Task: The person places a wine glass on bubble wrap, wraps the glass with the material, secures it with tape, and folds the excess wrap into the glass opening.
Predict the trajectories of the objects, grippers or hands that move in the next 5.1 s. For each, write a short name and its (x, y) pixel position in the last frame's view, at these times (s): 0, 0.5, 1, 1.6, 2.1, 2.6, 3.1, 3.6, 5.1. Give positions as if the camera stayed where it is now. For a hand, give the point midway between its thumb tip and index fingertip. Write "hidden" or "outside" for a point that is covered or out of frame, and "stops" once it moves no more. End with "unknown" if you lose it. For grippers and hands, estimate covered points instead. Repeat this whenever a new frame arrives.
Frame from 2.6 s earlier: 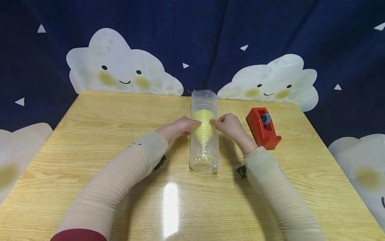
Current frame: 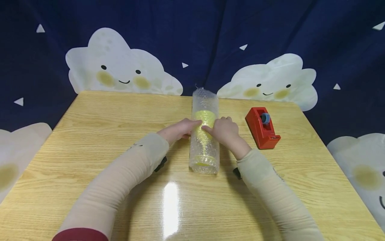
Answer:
right hand: (211, 129) (211, 125) (215, 128) (216, 127) (214, 128) (216, 120) (216, 123) stops

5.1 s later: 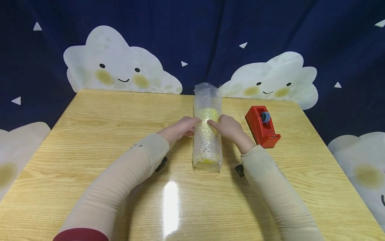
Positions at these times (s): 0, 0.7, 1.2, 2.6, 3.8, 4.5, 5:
right hand: (215, 124) (218, 121) (218, 125) (221, 126) (218, 124) (220, 119) (220, 116)

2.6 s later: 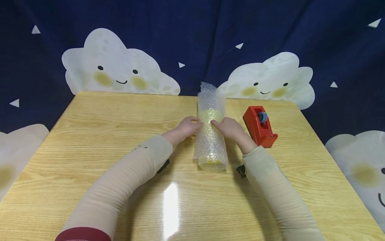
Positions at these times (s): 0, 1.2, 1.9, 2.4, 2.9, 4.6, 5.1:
right hand: (218, 126) (215, 124) (217, 119) (217, 116) (219, 117) (270, 128) (269, 132)

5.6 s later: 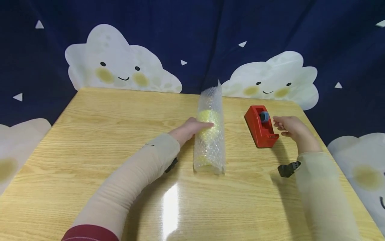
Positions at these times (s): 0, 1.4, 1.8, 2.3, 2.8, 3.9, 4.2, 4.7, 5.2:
strip of clear tape: hidden (274, 138) (273, 138) (274, 138) (273, 138) (275, 142) (263, 141) (232, 118) (216, 114)
right hand: (272, 120) (274, 142) (274, 142) (275, 141) (276, 141) (275, 146) (262, 136) (234, 118) (218, 114)

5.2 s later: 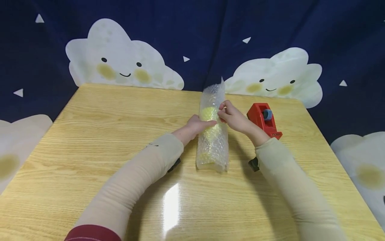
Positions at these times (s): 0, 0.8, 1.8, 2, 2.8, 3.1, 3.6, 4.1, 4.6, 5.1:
right hand: (221, 111) (217, 112) (216, 112) (215, 112) (213, 114) (216, 114) (217, 114) (217, 114) stops

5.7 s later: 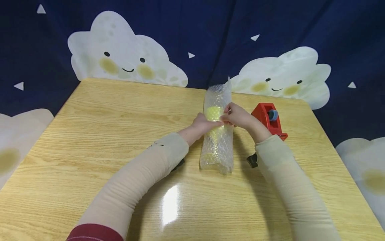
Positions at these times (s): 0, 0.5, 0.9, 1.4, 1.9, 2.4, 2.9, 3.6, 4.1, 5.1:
yellow wine glass in bubble wrap: (217, 127) (217, 127) (217, 127) (216, 127) (218, 120) (220, 105) (221, 101) (223, 101) (222, 102) (222, 105)
right hand: (225, 116) (229, 122) (227, 123) (225, 123) (228, 115) (230, 103) (229, 107) stops

